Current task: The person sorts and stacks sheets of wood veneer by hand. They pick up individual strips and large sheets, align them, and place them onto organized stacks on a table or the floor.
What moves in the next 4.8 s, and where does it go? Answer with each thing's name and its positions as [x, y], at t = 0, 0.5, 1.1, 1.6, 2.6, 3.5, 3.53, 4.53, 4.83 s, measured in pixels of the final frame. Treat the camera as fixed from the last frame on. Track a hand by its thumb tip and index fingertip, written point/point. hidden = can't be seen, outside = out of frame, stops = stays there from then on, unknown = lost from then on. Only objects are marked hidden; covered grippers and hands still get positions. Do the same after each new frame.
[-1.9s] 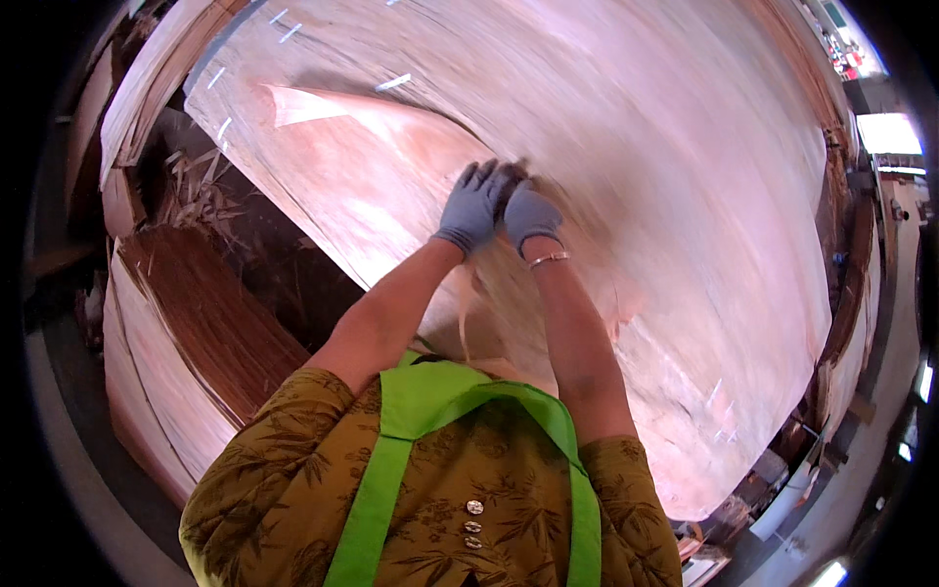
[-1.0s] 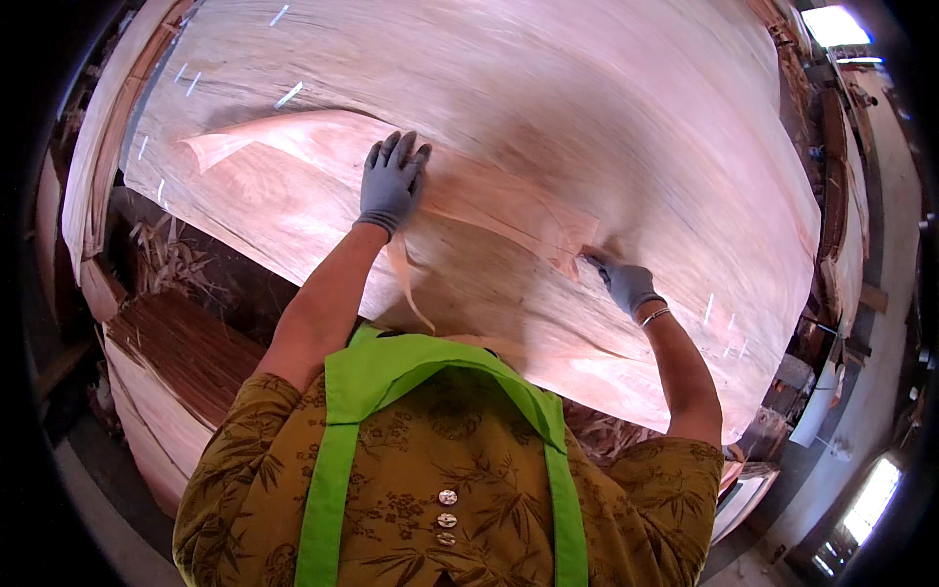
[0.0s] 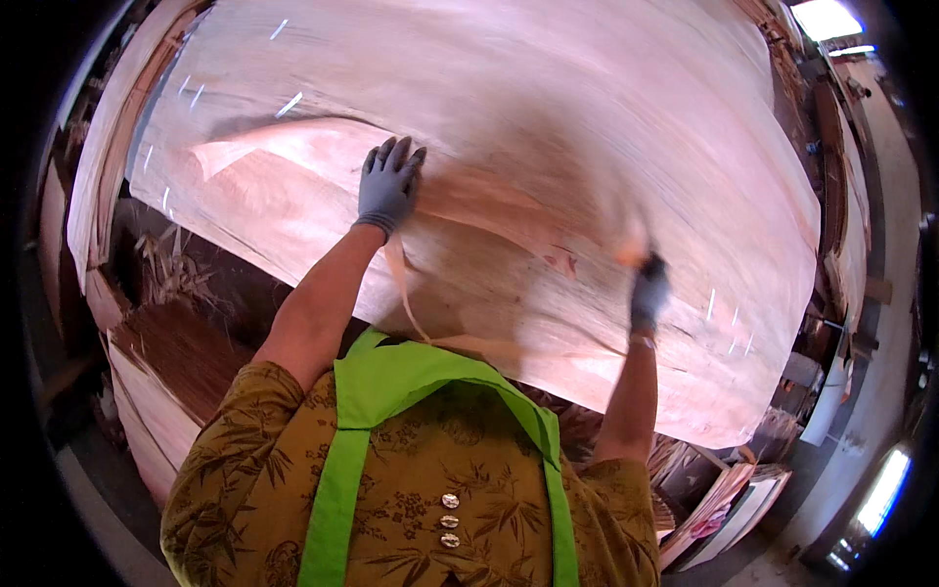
small dark knife: [650, 252] [556, 212] [520, 187] [516, 182] [502, 447] [539, 434] [541, 427] [585, 283] [587, 284]
long veneer strip: [403, 172] [372, 165] [343, 149] [328, 145] stops
small triangular veneer offcut: [628, 247] [694, 352] stops
left hand: [413, 174]/[421, 149] [418, 174]/[422, 150] [318, 162]/[333, 132] [378, 286]/[411, 265] [321, 317]/[347, 297] [316, 352]/[334, 336] [321, 351]/[340, 335] [540, 244]/[556, 243] [543, 252]/[558, 256]
right hand: [645, 263]/[649, 261] [559, 227]/[564, 221] [516, 207]/[524, 203] [509, 200]/[520, 198] [502, 460]/[497, 448] [549, 450]/[551, 441] [552, 442]/[555, 434] [573, 265]/[571, 265] [566, 281]/[556, 287]

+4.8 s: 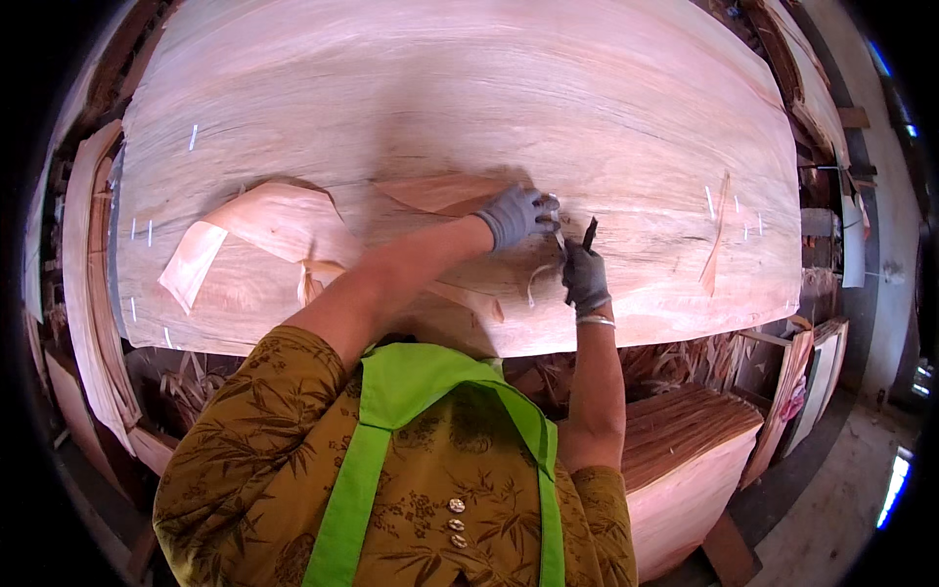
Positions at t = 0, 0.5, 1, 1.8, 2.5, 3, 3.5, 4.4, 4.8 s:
small dark knife: [590, 236] [529, 259] [437, 181] [467, 189] [481, 217] [529, 208] [586, 331] [637, 390] [649, 405]
long veneer strip: [301, 220] [301, 220] [301, 220] [301, 220] [301, 220] [301, 220] [278, 205] [502, 10] outside
white tape piece: hidden hidden [389, 176] [389, 195] [386, 193] [386, 193] [386, 193] [386, 193] hidden
white tape piece: hidden hidden hidden [425, 186] [455, 172] [462, 179] [462, 179] [462, 179] hidden
left hand: [536, 225]/[552, 223] [528, 228]/[537, 217] [385, 207]/[395, 189] [389, 196]/[415, 174] [457, 195]/[481, 181] [480, 230]/[500, 213] [258, 227]/[239, 231] [167, 50]/outside [723, 81]/[731, 76]
right hand: [569, 242]/[563, 252] [512, 264]/[511, 276] [412, 189]/[411, 198] [443, 198]/[440, 206] [462, 223]/[459, 232] [508, 214]/[519, 219] [569, 332]/[564, 335] [634, 388]/[633, 385] [642, 400]/[638, 401]

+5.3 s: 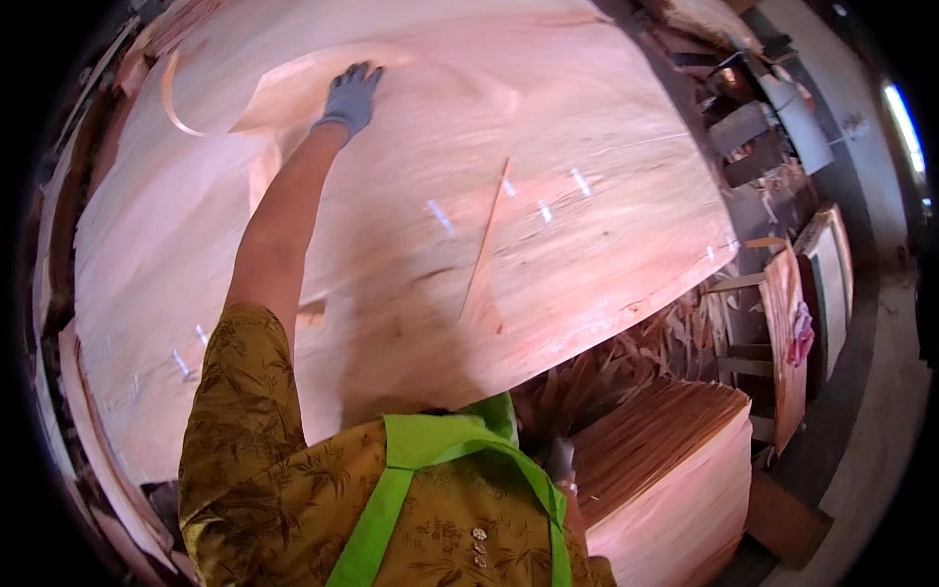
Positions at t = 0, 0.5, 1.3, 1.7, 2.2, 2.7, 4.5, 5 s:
small dark knife: [564, 408] [590, 358] [598, 229] [600, 266] [623, 240] [636, 271] [579, 333] [559, 341]
long veneer strip: [330, 85] [278, 195] [278, 195] [278, 195] [278, 195] [278, 195] [462, 348] [437, 370]
large taped veneer sheet: [381, 242] [347, 291] [306, 251] [322, 272] [319, 248] [307, 247] [301, 100] [301, 100]
left hand: [368, 97]/[384, 69] [279, 407]/[253, 419] [195, 301]/[180, 301] [233, 394]/[240, 389] [221, 352]/[229, 342] [206, 366]/[209, 362] [282, 425]/[292, 413] [268, 448]/[273, 437]
right hand: [546, 436]/[543, 432] [588, 345]/[569, 340] [597, 224]/[598, 211] [599, 242]/[577, 248] [607, 219]/[610, 241] [621, 254]/[613, 272] [570, 336]/[566, 341] [549, 335]/[543, 350]

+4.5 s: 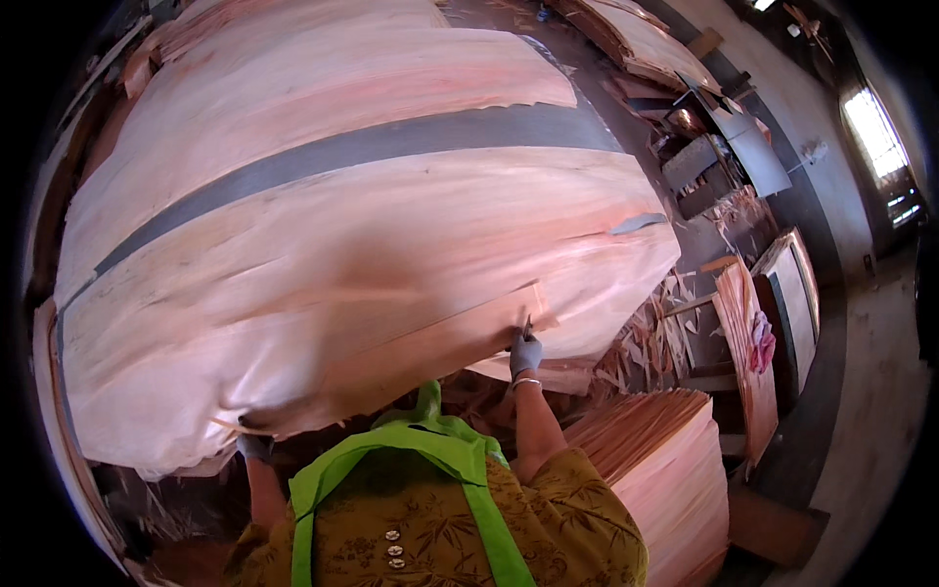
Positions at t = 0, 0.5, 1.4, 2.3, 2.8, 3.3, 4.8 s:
small dark knife: [527, 327] [508, 337] [514, 303] [614, 418] [644, 390] [655, 238] [660, 246]
long veneer strip: [418, 352] [393, 372] [416, 363] [433, 337] [455, 327] [586, 244] [576, 250]
large split veneer sheet: [359, 279] [342, 289] [327, 300] [397, 274] stops
left hand: [241, 413]/[252, 402] [225, 435]/[231, 425] [369, 385]/[362, 356] [419, 364]/[416, 331] [440, 360]/[436, 336] [580, 255]/[573, 240] [528, 234]/[519, 228]
right hand: [517, 329]/[514, 337] [498, 330]/[493, 347] [502, 315]/[514, 310] [614, 414]/[610, 415] [639, 385]/[634, 386] [650, 247]/[643, 241] [656, 250]/[654, 253]

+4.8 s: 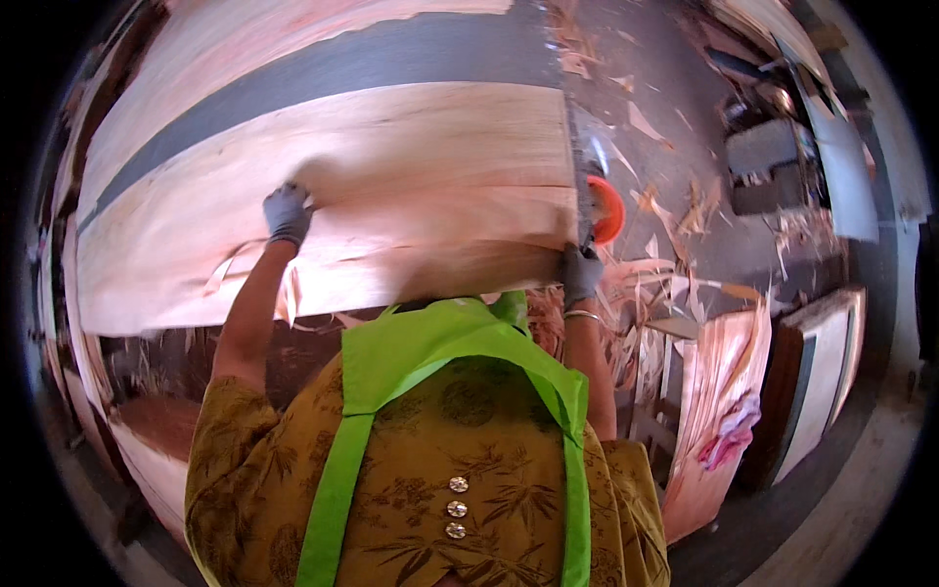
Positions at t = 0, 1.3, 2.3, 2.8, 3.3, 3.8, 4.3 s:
small dark knife: [585, 244] [360, 220] [383, 204] [368, 213] [354, 223] [340, 232] [352, 242]
long veneer strip: [403, 223] [347, 252] [364, 251] stops
left hand: [313, 202]/[305, 195] [325, 245]/[294, 234] [311, 249]/[298, 227] [323, 249]/[307, 230] [325, 241]/[306, 222] [320, 240]/[294, 225] [320, 239]/[299, 222]
right hand: [571, 247]/[573, 250] [370, 222]/[371, 214] [393, 205]/[395, 201] [565, 207]/[570, 204] [481, 190]/[481, 165] [347, 243]/[342, 221] [355, 248]/[357, 241]

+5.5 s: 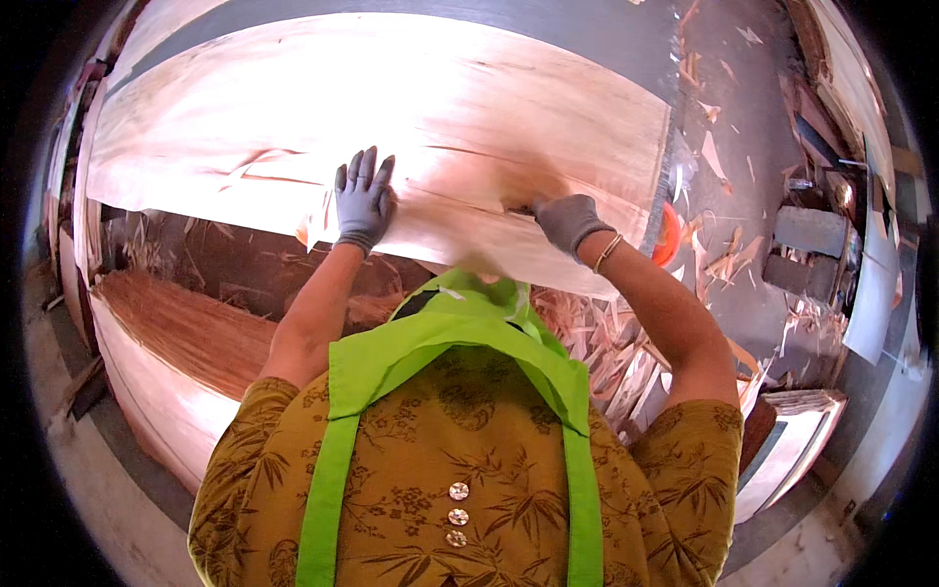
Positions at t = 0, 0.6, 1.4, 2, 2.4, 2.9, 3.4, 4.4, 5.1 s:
small dark knife: [522, 208] [662, 276] [636, 203] [631, 197] [607, 190] [578, 183] [587, 187] [572, 240] [677, 316]
long veneer strip: [425, 203] [425, 203] [425, 203] [425, 203] [425, 203] [401, 203] [362, 187] [463, 277] [463, 277]
left hand: [385, 189]/[393, 156] [382, 189]/[390, 157] [386, 191]/[390, 162] [397, 196]/[395, 161] [399, 187]/[400, 156] [393, 192]/[390, 156] [301, 174]/[302, 165] [477, 226]/[488, 196] [470, 219]/[486, 191]
right hand: [547, 216]/[545, 213] [668, 284]/[671, 278] [640, 206]/[644, 195] [634, 202]/[637, 205] [675, 224]/[680, 218] [562, 205]/[575, 199] [569, 210]/[580, 204] [577, 258]/[578, 241] [679, 328]/[681, 318]

